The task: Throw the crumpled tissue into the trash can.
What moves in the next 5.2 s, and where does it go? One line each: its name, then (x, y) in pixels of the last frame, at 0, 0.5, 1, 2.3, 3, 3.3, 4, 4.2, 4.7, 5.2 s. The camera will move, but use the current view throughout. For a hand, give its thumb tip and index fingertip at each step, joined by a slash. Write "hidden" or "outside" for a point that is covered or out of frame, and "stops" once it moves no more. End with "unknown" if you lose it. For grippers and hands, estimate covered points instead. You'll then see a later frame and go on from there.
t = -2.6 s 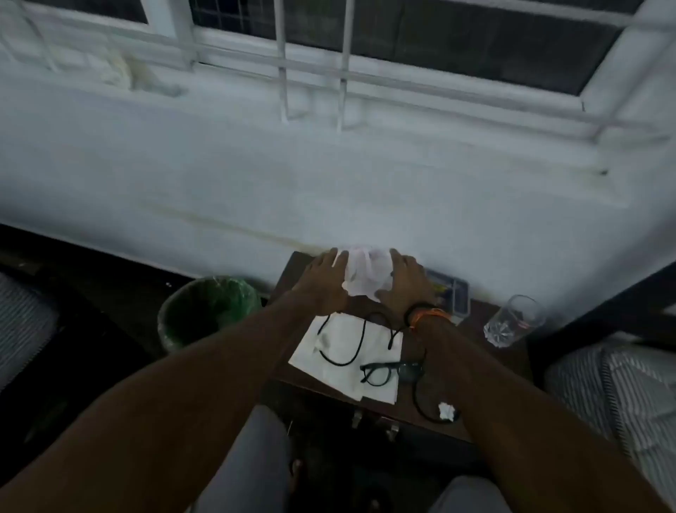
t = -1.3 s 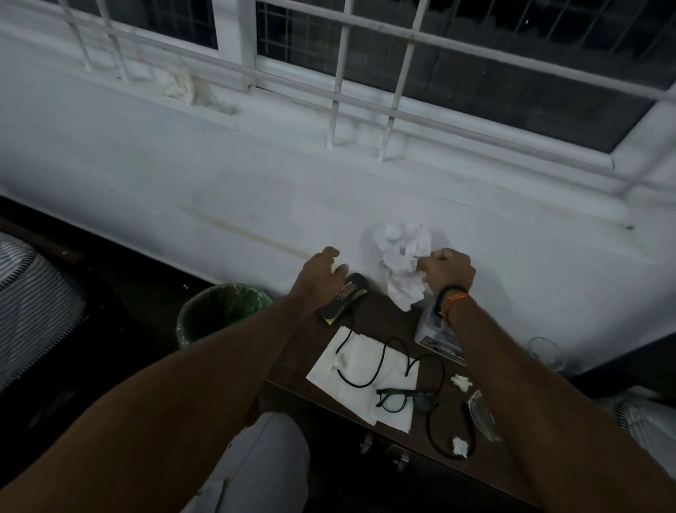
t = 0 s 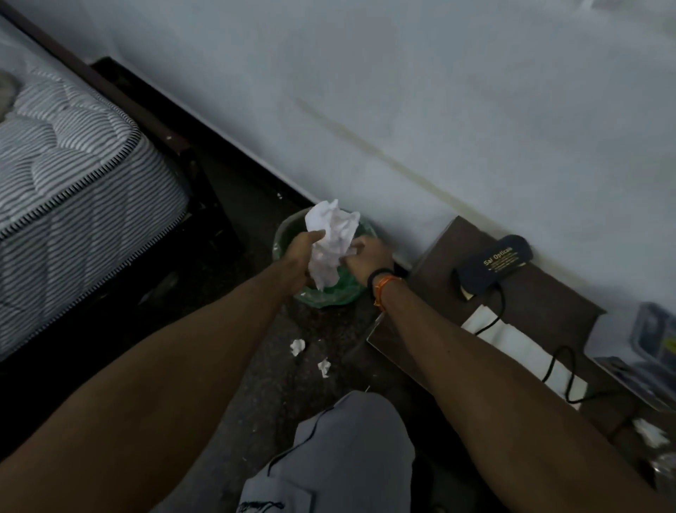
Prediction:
large crumpled white tissue: (330, 241) (321, 273) stops
small white tissue scrap: (651, 433) (651, 433) (651, 433) (651, 433) (653, 437) (632, 429) (647, 421) (636, 390) (487, 280) (330, 266)
small white tissue scrap: hidden outside outside outside outside outside outside outside (553, 323) (373, 265)
left hand: (323, 235)/(331, 245) (394, 267)/(388, 259) (464, 370)/(475, 345) (636, 427)/(661, 431) outside/(675, 449) (658, 455)/(658, 437) outside (675, 423)/outside (509, 304)/(513, 292) (335, 279)/(336, 272)
right hand: (345, 257)/(346, 258) (429, 266)/(417, 256) (606, 397)/(584, 383) outside/(629, 510) outside outside outside outside (584, 338)/(567, 323) (381, 258)/(373, 259)

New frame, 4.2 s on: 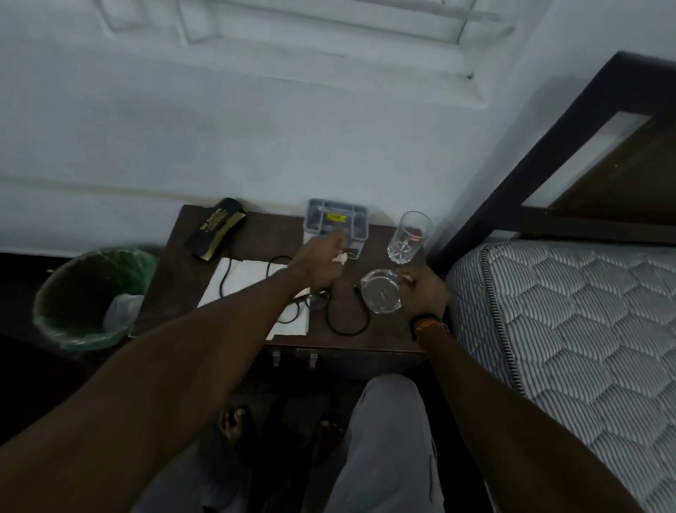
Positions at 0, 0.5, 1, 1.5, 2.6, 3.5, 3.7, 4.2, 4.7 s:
small white tissue scrap: (340, 257) (215, 237) (113, 293) hidden hidden hidden hidden hidden hidden
small white tissue scrap: (407, 278) (260, 242) (139, 272) hidden hidden hidden hidden hidden hidden
small white tissue scrap: (142, 384) (142, 384) (142, 384) (142, 384) (150, 380) (83, 356) (65, 324) hidden hidden
small white tissue scrap: (174, 384) (174, 384) (174, 384) (174, 384) hidden (101, 356) (86, 309) hidden hidden
left hand: (338, 261)/(341, 251) (210, 243)/(212, 235) (108, 300)/(105, 293) (91, 308)/(86, 289) (159, 387)/(158, 370) (88, 355)/(90, 351) (73, 322)/(72, 315) (102, 320)/(92, 303) (130, 276)/(137, 274)
right hand: (403, 279)/(396, 273) (259, 240)/(251, 237) (130, 262)/(127, 266) (110, 281)/(105, 273) (170, 394)/(175, 380) (106, 359)/(100, 364) (87, 311)/(85, 312) (117, 279)/(119, 268) (157, 244)/(152, 234)

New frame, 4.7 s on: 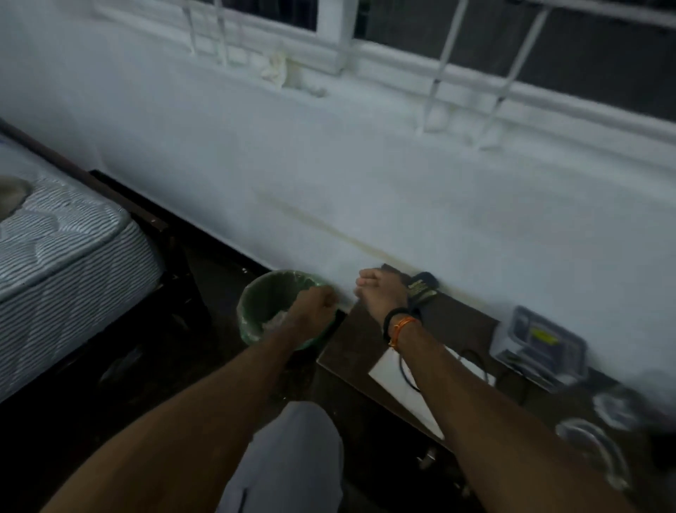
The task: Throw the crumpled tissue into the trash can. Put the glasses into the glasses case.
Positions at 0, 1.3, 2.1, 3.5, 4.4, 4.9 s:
black-framed glasses: hidden (486, 421) hidden (472, 386) (498, 335) (503, 340)
black glasses case with yellow lettering: (419, 288) (419, 288) (416, 291) (414, 304) (460, 335) (473, 344)
left hand: (329, 308)/(332, 307) (428, 353)/(438, 351) (412, 315)/(410, 299) (417, 285)/(410, 277) (468, 316)/(463, 304) (473, 368)/(479, 314)
right hand: (360, 289)/(356, 278) (509, 373)/(494, 366) (454, 388)/(446, 384) (471, 406)/(484, 406) (497, 347)/(495, 345) (505, 348)/(504, 346)

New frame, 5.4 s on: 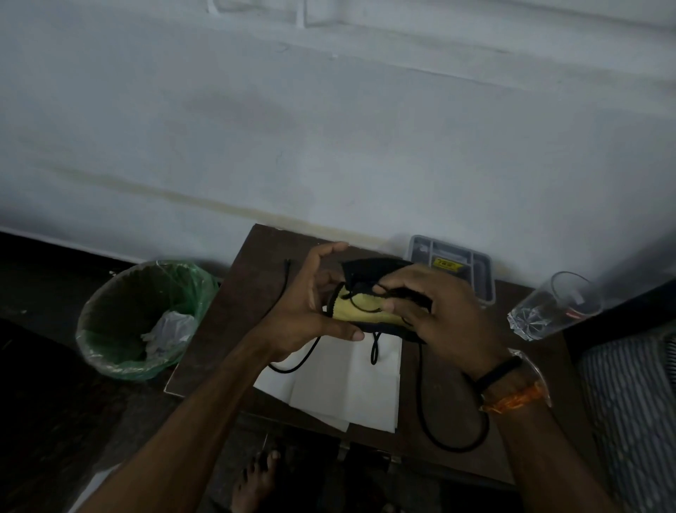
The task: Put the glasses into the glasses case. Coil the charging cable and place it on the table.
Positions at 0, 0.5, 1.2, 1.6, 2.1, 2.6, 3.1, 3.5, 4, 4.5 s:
black-framed glasses: (370, 301) (361, 299) (380, 290) hidden hidden hidden hidden hidden hidden hidden
black glasses case with yellow lettering: (375, 297) (377, 292) (380, 281) (376, 284) (356, 288) (340, 251) (325, 252) (316, 247) stops
black charging cable: (375, 351) (375, 351) (375, 351) (375, 351) (375, 351) (375, 351) (375, 351) (314, 332) (334, 308) (417, 336)
left hand: (359, 343)/(352, 251) (360, 333)/(351, 247) (353, 311)/(346, 260) (339, 278)/(340, 260) (321, 283)/(321, 265) (276, 295)/(274, 294) (279, 306)/(292, 289) (272, 273)/(278, 268) (322, 257)/(332, 244) (393, 289)/(387, 285)
right hand: (385, 301)/(376, 285) (381, 298)/(377, 278) (439, 264)/(434, 259) (406, 284)/(416, 260) (386, 287)/(393, 268) (361, 254)/(373, 241) (343, 263)/(357, 256) (335, 266)/(347, 253) (289, 311)/(313, 321) (447, 267)/(431, 275)

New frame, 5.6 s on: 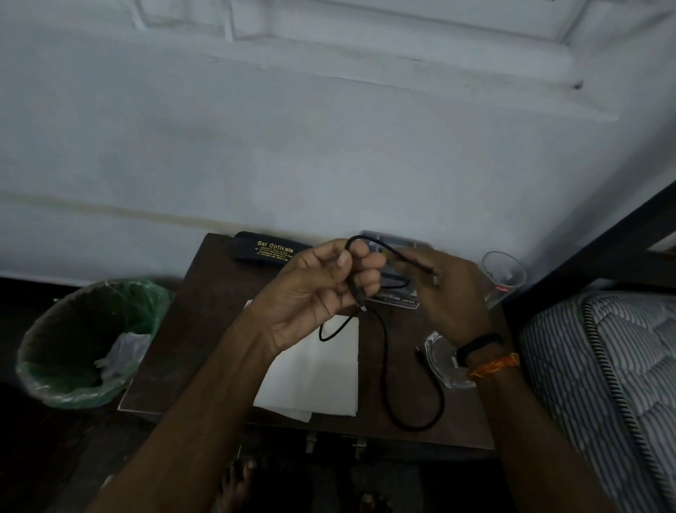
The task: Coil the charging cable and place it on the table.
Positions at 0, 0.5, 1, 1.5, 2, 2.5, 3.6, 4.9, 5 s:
black charging cable: (375, 312) (367, 316) (402, 337) (372, 261) (348, 276) (353, 253) (356, 262) (349, 267) (347, 266)
left hand: (353, 259)/(368, 254) (349, 247)/(352, 220) (357, 263)/(370, 260) (360, 266)/(381, 284) (346, 246)/(362, 249) (352, 259)/(365, 256) (361, 262)/(379, 260) (356, 263)/(374, 256) (354, 263)/(371, 255)
right hand: (402, 262)/(393, 246) (358, 274)/(361, 293) (371, 267)/(376, 277) (394, 248)/(392, 258) (376, 278)/(371, 301) (363, 282)/(368, 300) (369, 296)/(362, 302) (364, 307)/(360, 326) (362, 304)/(361, 324)

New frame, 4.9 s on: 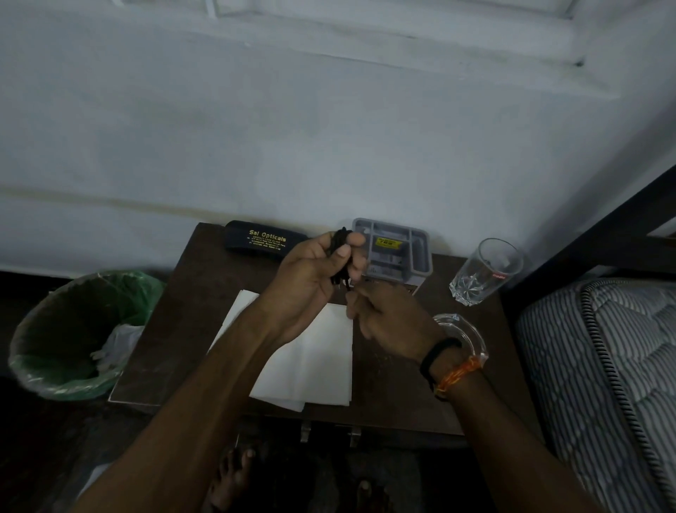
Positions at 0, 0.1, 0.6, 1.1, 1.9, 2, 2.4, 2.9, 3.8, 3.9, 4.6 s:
black charging cable: (340, 254) (338, 254) (360, 257) (347, 262) (351, 268) (342, 278) (347, 297) (353, 301) (358, 294) (362, 295) (371, 291)
left hand: (347, 250)/(366, 243) (345, 250)/(363, 242) (356, 255)/(367, 274) (345, 242)/(368, 261) (348, 255)/(359, 282) (345, 239)/(362, 292) (354, 247)/(369, 310) (352, 266)/(357, 285) (347, 280)/(357, 257) (349, 281)/(362, 258) (360, 279)/(373, 256)
right hand: (357, 296)/(353, 315) (354, 292)/(354, 313) (381, 253)/(379, 273) (370, 268)/(364, 282) (356, 271)/(359, 285) (356, 274)/(356, 276) (354, 285)/(344, 277) (360, 274)/(354, 277) (389, 271)/(375, 272) (396, 277)/(384, 269) (390, 260)/(386, 251)

